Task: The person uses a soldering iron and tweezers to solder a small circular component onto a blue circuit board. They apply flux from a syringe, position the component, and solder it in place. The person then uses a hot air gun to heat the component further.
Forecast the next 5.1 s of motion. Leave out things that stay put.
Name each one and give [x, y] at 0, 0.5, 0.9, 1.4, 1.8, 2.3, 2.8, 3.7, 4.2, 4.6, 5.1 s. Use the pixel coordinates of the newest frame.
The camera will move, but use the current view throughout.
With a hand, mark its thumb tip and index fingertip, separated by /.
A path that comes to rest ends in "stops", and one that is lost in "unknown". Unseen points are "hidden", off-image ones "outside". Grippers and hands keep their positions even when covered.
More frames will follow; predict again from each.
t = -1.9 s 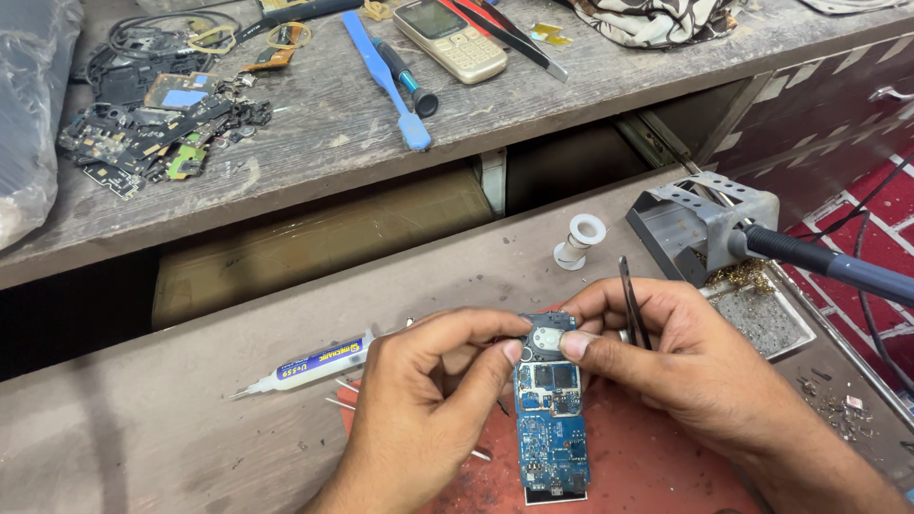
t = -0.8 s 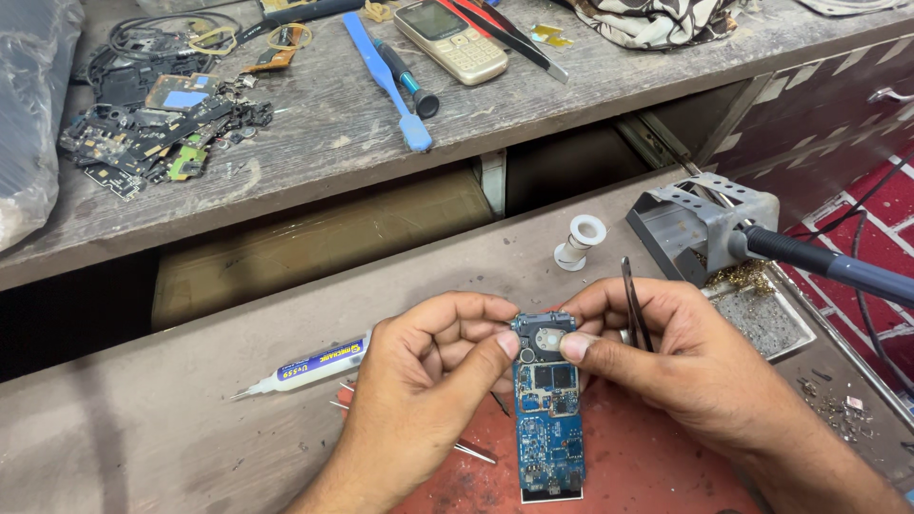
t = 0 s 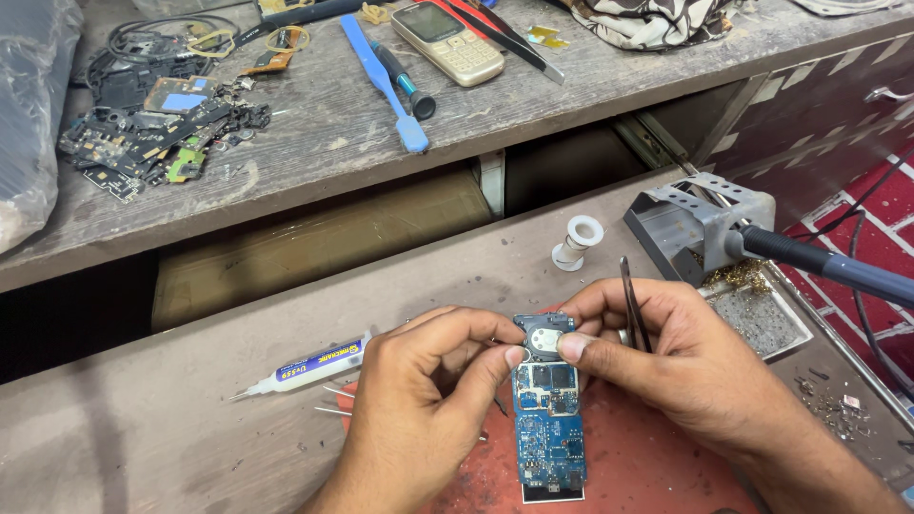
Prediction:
blue phone circuit board: [548, 408] [547, 408] [540, 413] [547, 403] [546, 407] [544, 404] [550, 401] [560, 376] [574, 364] [576, 375] [555, 381]
dark pointed tweezers: [634, 314] [629, 316] [628, 318] [640, 309] [641, 313] [635, 310] [644, 306] [654, 292] [673, 283] [661, 286] [649, 299]
left hand: [508, 359]/[516, 348] [518, 353]/[516, 337] [509, 352]/[509, 315] [516, 343]/[521, 313] [518, 348]/[526, 320] [516, 346]/[522, 321] [512, 331]/[527, 309] [548, 391]/[545, 315] [517, 391]/[556, 326] [530, 384]/[537, 362] [506, 355]/[518, 293]
right hand: [578, 350]/[563, 341] [565, 350]/[559, 336] [564, 358]/[552, 334] [569, 344]/[559, 326] [575, 352]/[557, 339] [568, 345]/[546, 331] [583, 344]/[564, 329] [603, 323]/[578, 266] [618, 304]/[595, 246] [621, 311]/[590, 255] [599, 329]/[577, 301]

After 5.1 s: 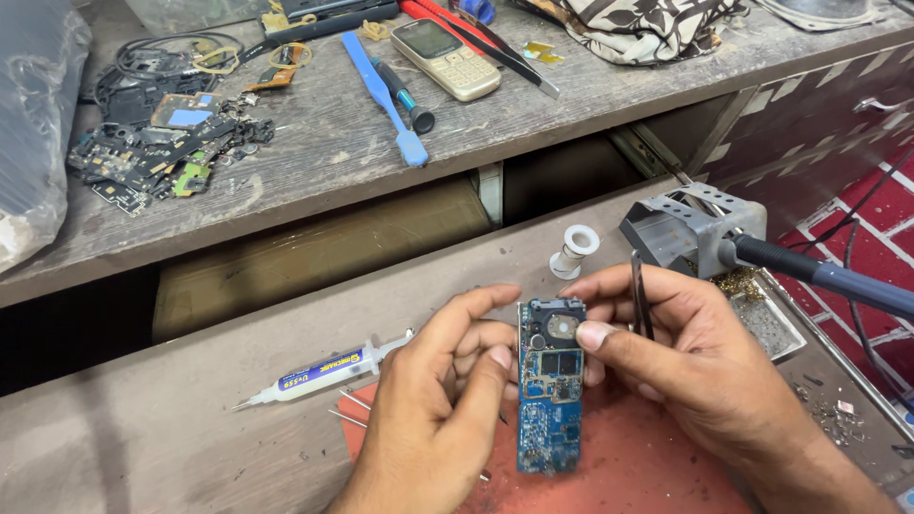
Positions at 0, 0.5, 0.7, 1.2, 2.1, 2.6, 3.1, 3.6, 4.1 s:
blue phone circuit board: [550, 385] [540, 377] [548, 369] [551, 351] [535, 321] [528, 310] [512, 303] [519, 306] [564, 365]
dark pointed tweezers: [641, 304] [643, 313] [647, 333] [623, 403] [623, 373] [659, 329] [672, 325] stops
left hand: [501, 360]/[513, 299] [524, 363]/[519, 311] [525, 358]/[524, 305] [539, 375]/[524, 284] [479, 323]/[481, 292] [461, 317]/[464, 290] [453, 309]/[454, 283] [457, 313]/[460, 287] [482, 357]/[502, 334]
right hand: [593, 333]/[572, 306] [581, 348]/[567, 294] [565, 358]/[569, 328] [551, 395]/[551, 331] [557, 386]/[580, 287] [601, 331]/[595, 295] [613, 322]/[598, 282] [613, 325]/[604, 293] [625, 353]/[588, 314]

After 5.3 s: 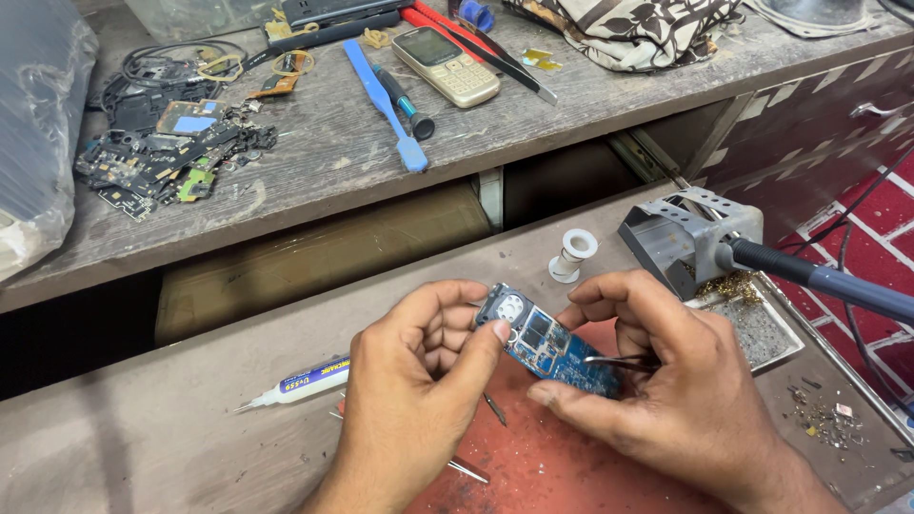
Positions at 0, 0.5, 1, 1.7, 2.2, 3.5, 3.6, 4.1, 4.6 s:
blue phone circuit board: [547, 346] [528, 405] [527, 407] [532, 408] [535, 417] stops
dark pointed tweezers: [628, 361] [632, 354] [666, 334] [737, 302] [665, 300] [654, 304] [660, 301] [671, 310] [671, 314]
left hand: [498, 328]/[490, 291] [488, 353]/[494, 314] [489, 352]/[495, 323] [521, 379]/[510, 331] [523, 364]/[551, 320] [491, 373]/[525, 315] [495, 368]/[526, 305] [549, 341]/[549, 321] [546, 336]/[538, 344]
right hand: [545, 394]/[575, 304] [559, 397]/[581, 298] [619, 333]/[612, 288] [806, 265]/[698, 270] [642, 319]/[627, 296] [634, 315]/[619, 308] [638, 315]/[626, 305] [646, 328]/[630, 306] [659, 322]/[635, 307]

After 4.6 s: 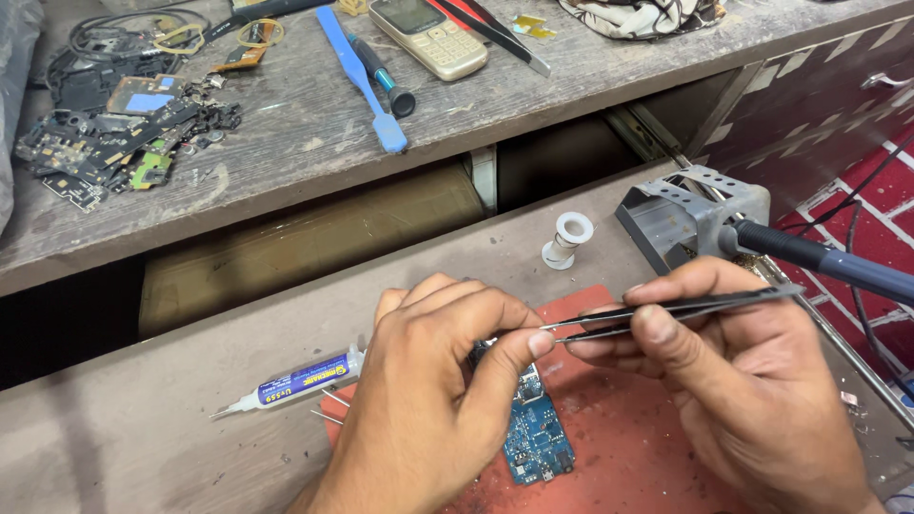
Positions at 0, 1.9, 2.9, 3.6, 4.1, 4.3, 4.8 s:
dark pointed tweezers: [671, 310] hidden hidden hidden hidden outside [560, 374]
black hot air gun: hidden hidden outside hidden outside [276, 458] [457, 253]
right hand: [659, 319]/[633, 301] outside unknown

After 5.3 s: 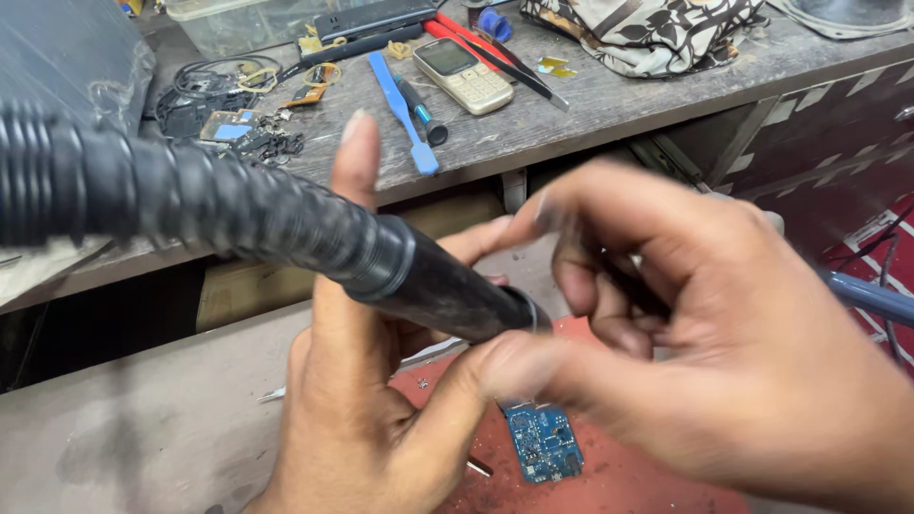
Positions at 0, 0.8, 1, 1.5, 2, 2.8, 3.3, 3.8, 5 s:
dark pointed tweezers: [621, 278] [564, 310] [585, 342] stops
flux syringe with blue label: [274, 394] hidden hidden hidden [620, 269] [635, 288] [683, 292] [676, 357] [664, 373]
black hot air gun: [443, 290] [399, 300] [396, 306] [388, 308] [384, 303] [382, 306] [380, 309] [377, 313] [382, 323]
left hand: [517, 350]/[334, 148] [467, 350]/[292, 172] [471, 360]/[293, 174] [465, 358]/[281, 178] [476, 353]/[264, 175] [466, 359]/[273, 179] [465, 364]/[277, 186] [466, 365]/[278, 192] [464, 374]/[283, 203]
right hand: [532, 342]/[519, 252] [521, 323]/[515, 309] [475, 322]/[472, 307] [444, 328]/[441, 299] [748, 251]/[731, 231] [696, 278]/[754, 176] [676, 322]/[709, 260] [662, 382]/[680, 343] [659, 384]/[831, 288]

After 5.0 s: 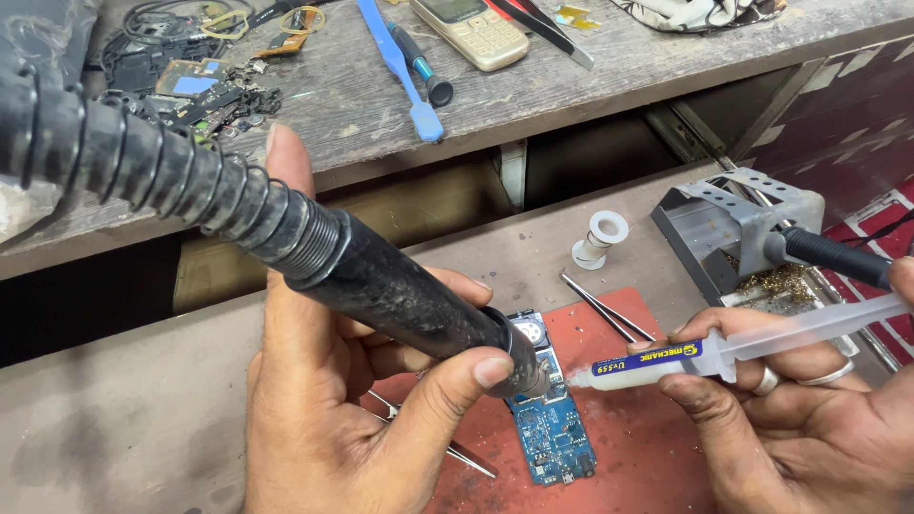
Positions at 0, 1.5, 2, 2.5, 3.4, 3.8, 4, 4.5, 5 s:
flux syringe with blue label: [714, 353] [719, 358] [725, 363] [725, 371] [738, 377] [725, 377] [721, 373] [788, 359] [797, 272]
left hand: [498, 354]/[289, 156] [493, 358]/[294, 164] [494, 359]/[283, 167] [494, 361]/[290, 168] [495, 359]/[289, 165] [495, 359]/[286, 171] [494, 360]/[289, 172] [494, 359]/[277, 172] [490, 361]/[282, 171]
right hand: [686, 360]/[890, 262] [688, 371]/[710, 338] [687, 369]/[712, 334] [686, 372]/[710, 340] [690, 375]/[711, 346] [684, 378]/[715, 351] [684, 382]/[710, 345] [739, 355]/[777, 318] [758, 303]/[774, 239]

